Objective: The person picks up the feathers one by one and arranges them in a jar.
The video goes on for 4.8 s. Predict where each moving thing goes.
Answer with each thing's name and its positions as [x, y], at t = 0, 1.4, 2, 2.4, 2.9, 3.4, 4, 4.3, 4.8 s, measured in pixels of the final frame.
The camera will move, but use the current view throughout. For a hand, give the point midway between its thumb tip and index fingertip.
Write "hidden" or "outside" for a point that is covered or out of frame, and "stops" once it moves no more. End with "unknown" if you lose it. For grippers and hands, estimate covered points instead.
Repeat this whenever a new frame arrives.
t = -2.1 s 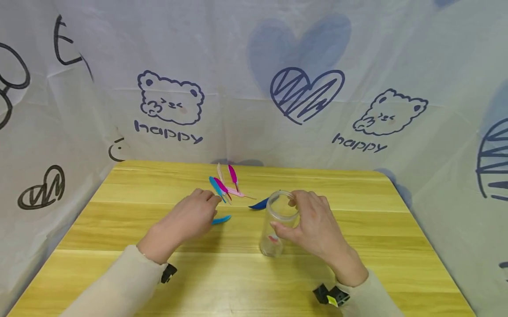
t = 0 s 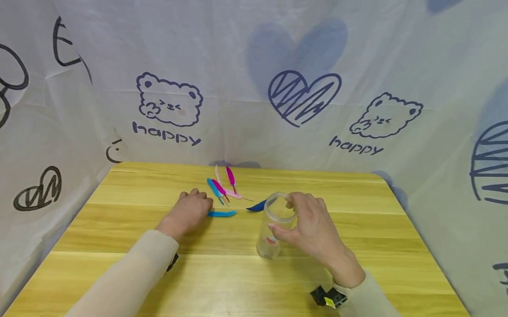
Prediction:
bright blue feather: [220, 214] [220, 197] [236, 182] [249, 176] [266, 172] [289, 165] [302, 177] [298, 185] [291, 193]
left hand: [208, 207] [208, 197] [223, 189] [235, 183] [248, 179] [271, 176] [284, 187] [279, 192] [273, 198]

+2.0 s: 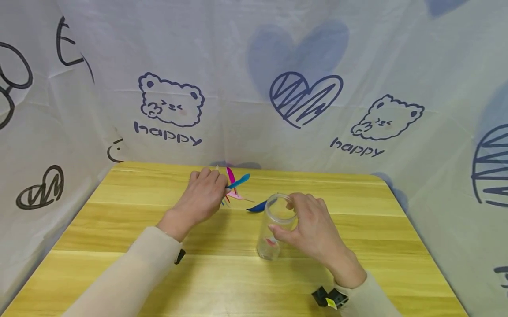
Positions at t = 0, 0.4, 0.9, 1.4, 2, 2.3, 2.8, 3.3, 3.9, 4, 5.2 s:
bright blue feather: [237, 182] [250, 176] [267, 173] [290, 166] [303, 178] [299, 186] [291, 194] [291, 195] [274, 235] stops
left hand: [224, 189] [236, 183] [249, 180] [272, 177] [285, 188] [280, 193] [274, 199] [274, 200] [275, 197] [276, 197] [247, 199]

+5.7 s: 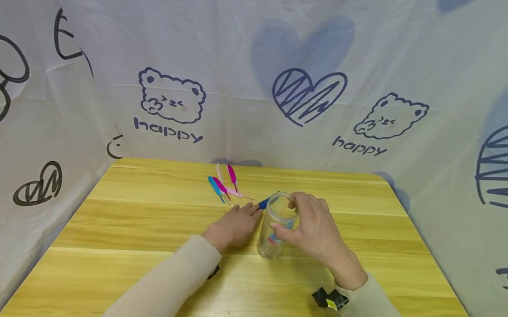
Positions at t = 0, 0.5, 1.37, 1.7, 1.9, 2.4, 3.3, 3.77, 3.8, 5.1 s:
dark blue feather: [263, 204] [256, 210] [235, 214] [224, 213] [218, 212] [238, 208] [240, 214] [242, 224] [242, 224] [247, 187]
left hand: [257, 214] [246, 221] [229, 212] [245, 211] [249, 215] [240, 230] [229, 217] [227, 216] [227, 216] [230, 190]

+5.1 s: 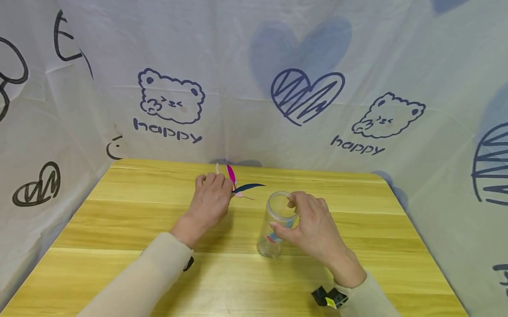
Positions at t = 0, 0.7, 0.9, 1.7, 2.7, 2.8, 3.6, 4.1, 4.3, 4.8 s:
dark blue feather: [246, 187] [258, 180] [264, 178] [293, 163] [298, 191] [298, 191] [269, 232] stops
left hand: [230, 190] [239, 187] [244, 184] [271, 176] [273, 196] [274, 196] [271, 195] [269, 191] [259, 184] [230, 174]

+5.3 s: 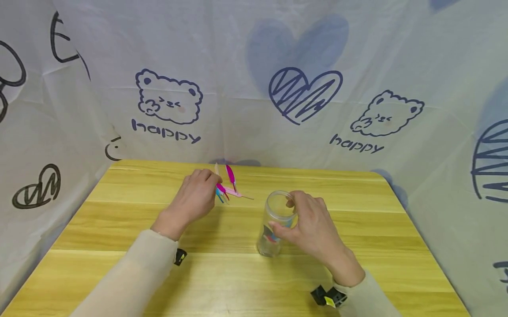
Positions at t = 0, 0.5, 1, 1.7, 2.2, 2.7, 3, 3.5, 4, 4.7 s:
bright blue feather: [218, 194] [218, 194] [218, 194] [213, 187] [207, 198] [196, 207] [198, 206] [204, 209] [205, 206] [226, 186]
left hand: [217, 182] [222, 199] [226, 206] [227, 206] [210, 220] [184, 208] [190, 207] [194, 209] [195, 208] [218, 193]

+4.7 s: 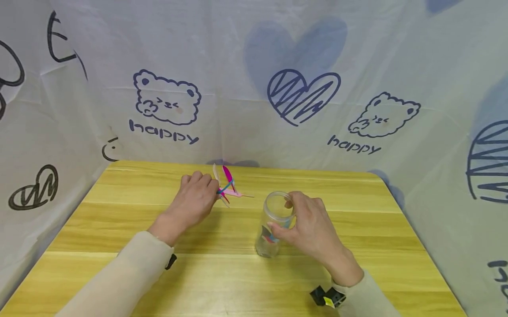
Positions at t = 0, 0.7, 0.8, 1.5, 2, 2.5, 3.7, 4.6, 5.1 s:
bright blue feather: [225, 188] [253, 174] [259, 174] [292, 176] [300, 180] [295, 191] [281, 224] stops
left hand: [217, 193] [242, 180] [246, 179] [276, 184] [283, 187] [280, 197] [274, 199] [225, 175] [219, 195]

